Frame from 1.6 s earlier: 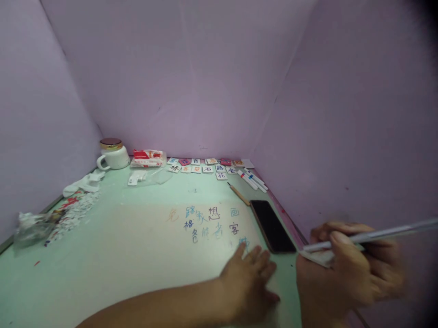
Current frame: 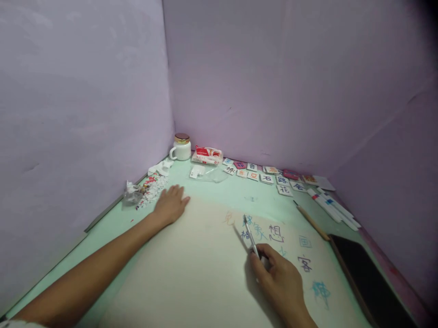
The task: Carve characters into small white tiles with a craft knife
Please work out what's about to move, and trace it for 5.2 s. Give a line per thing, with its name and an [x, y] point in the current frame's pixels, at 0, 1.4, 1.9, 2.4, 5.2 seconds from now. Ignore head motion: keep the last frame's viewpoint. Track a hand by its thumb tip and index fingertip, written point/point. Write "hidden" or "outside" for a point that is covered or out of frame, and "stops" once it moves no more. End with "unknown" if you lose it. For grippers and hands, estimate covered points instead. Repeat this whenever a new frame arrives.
silver craft knife: [252, 240] hidden hidden [288, 282] [303, 254]
left hand: [189, 199]/[185, 190] [281, 209]/[277, 200] [196, 193]/[196, 185] [213, 201]/[212, 192] [253, 281]/[261, 261]

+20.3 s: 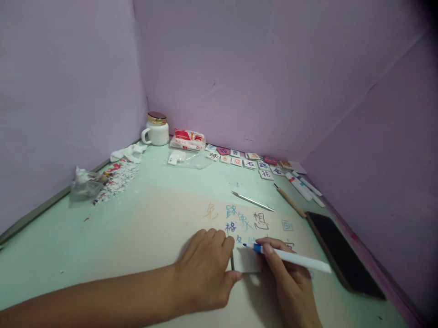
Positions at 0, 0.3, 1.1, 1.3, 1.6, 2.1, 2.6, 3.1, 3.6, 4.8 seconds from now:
white marker with blue tip: [288, 257] [294, 267] [291, 265] [294, 262] [282, 264] [278, 262] [278, 263] [277, 263] [277, 263] [280, 265]
right hand: [264, 244]/[258, 246] [265, 249]/[262, 252] [267, 246]/[263, 255] [268, 246]/[264, 257] [257, 248]/[253, 258] [253, 248]/[250, 254] [251, 249]/[250, 255] [252, 249]/[249, 256] [252, 248]/[249, 256] [252, 248]/[251, 259]

